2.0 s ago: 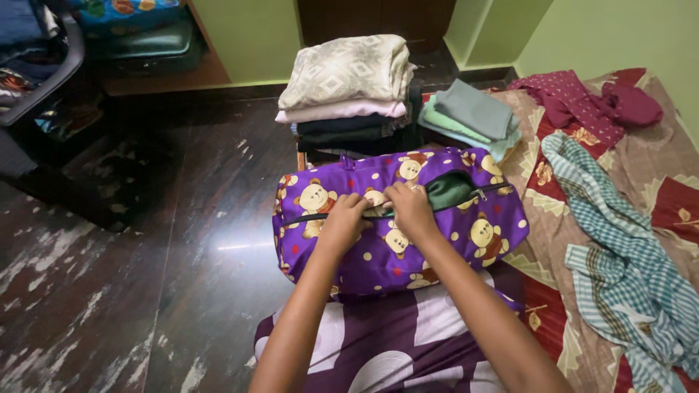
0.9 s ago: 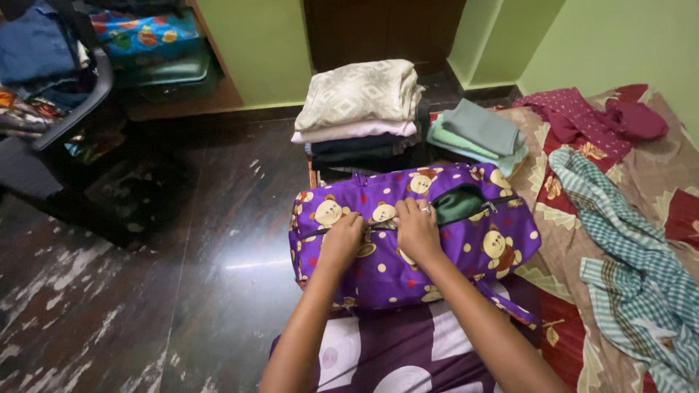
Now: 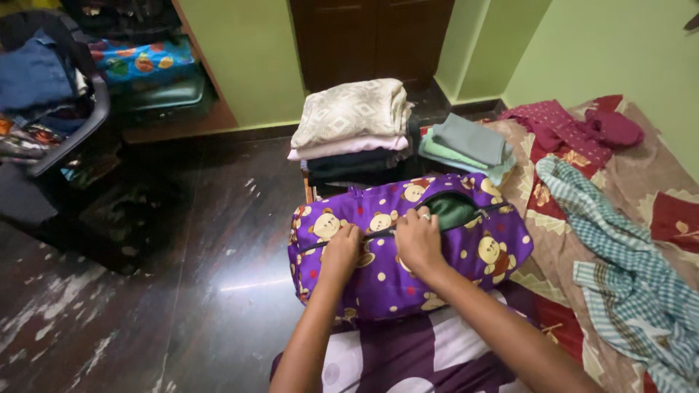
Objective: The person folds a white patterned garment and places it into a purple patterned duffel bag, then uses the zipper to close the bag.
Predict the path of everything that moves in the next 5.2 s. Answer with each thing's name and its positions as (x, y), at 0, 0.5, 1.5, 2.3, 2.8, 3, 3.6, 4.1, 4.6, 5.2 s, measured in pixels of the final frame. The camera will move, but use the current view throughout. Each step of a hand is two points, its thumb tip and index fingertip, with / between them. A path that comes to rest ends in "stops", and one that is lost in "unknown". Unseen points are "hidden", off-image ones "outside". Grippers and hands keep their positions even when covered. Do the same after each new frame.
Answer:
left hand: (360, 245)/(358, 237) (389, 238)/(387, 222) (421, 231)/(416, 206) (396, 252)/(405, 224) (396, 248)/(399, 226) (397, 242)/(398, 226) (451, 263)/(440, 230) (462, 265)/(454, 240) (458, 272)/(427, 213) (454, 263)/(427, 216)
right hand: (396, 231)/(401, 224) (402, 227)/(407, 223) (434, 225)/(434, 220) (393, 241)/(398, 235) (411, 233)/(415, 229) (417, 232)/(423, 228) (449, 212)/(443, 197) (447, 226)/(450, 224) (442, 232)/(444, 227) (441, 228)/(452, 220)

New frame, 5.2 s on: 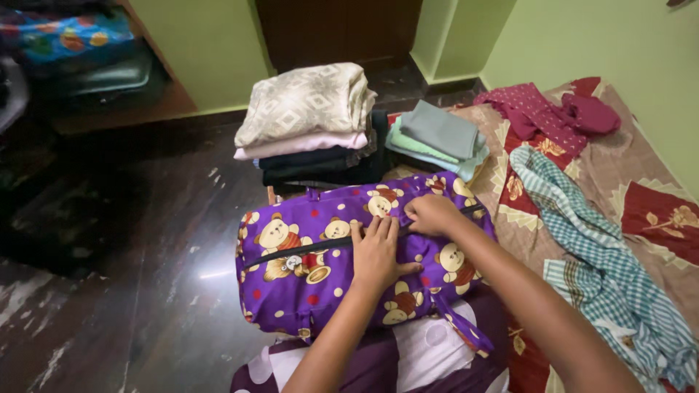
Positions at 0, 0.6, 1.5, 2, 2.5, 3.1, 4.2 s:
left hand: (421, 268)/(392, 218) (417, 261)/(395, 221) (419, 260)/(394, 223) (411, 255)/(395, 223) (386, 255)/(378, 198) (373, 196)/(371, 176) (360, 241)/(355, 226)
right hand: (410, 228)/(422, 219) (455, 219)/(461, 217) (462, 215)/(464, 219) (475, 215)/(478, 218) (382, 248)/(382, 238) (382, 243)/(387, 240) (374, 230)/(377, 223)

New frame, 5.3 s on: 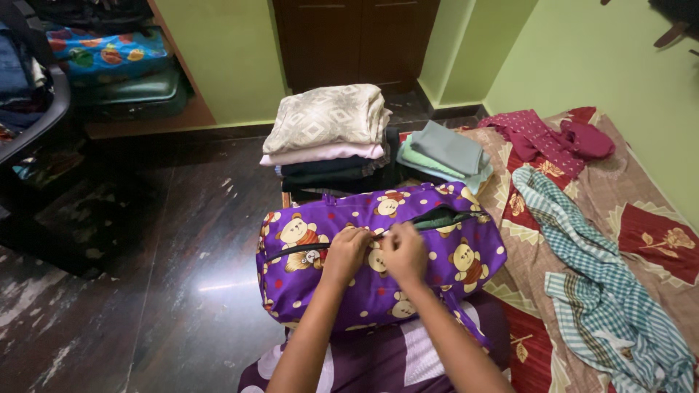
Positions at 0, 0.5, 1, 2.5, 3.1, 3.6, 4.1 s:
left hand: (369, 241)/(372, 236) (370, 242)/(369, 236) (368, 244)/(366, 227) (377, 253)/(362, 222) stops
right hand: (389, 234)/(393, 240) (492, 214)/(498, 220) (406, 234)/(419, 208) (483, 213)/(486, 206) (485, 215)/(487, 214) (495, 213)/(492, 214) (410, 230)/(426, 204)

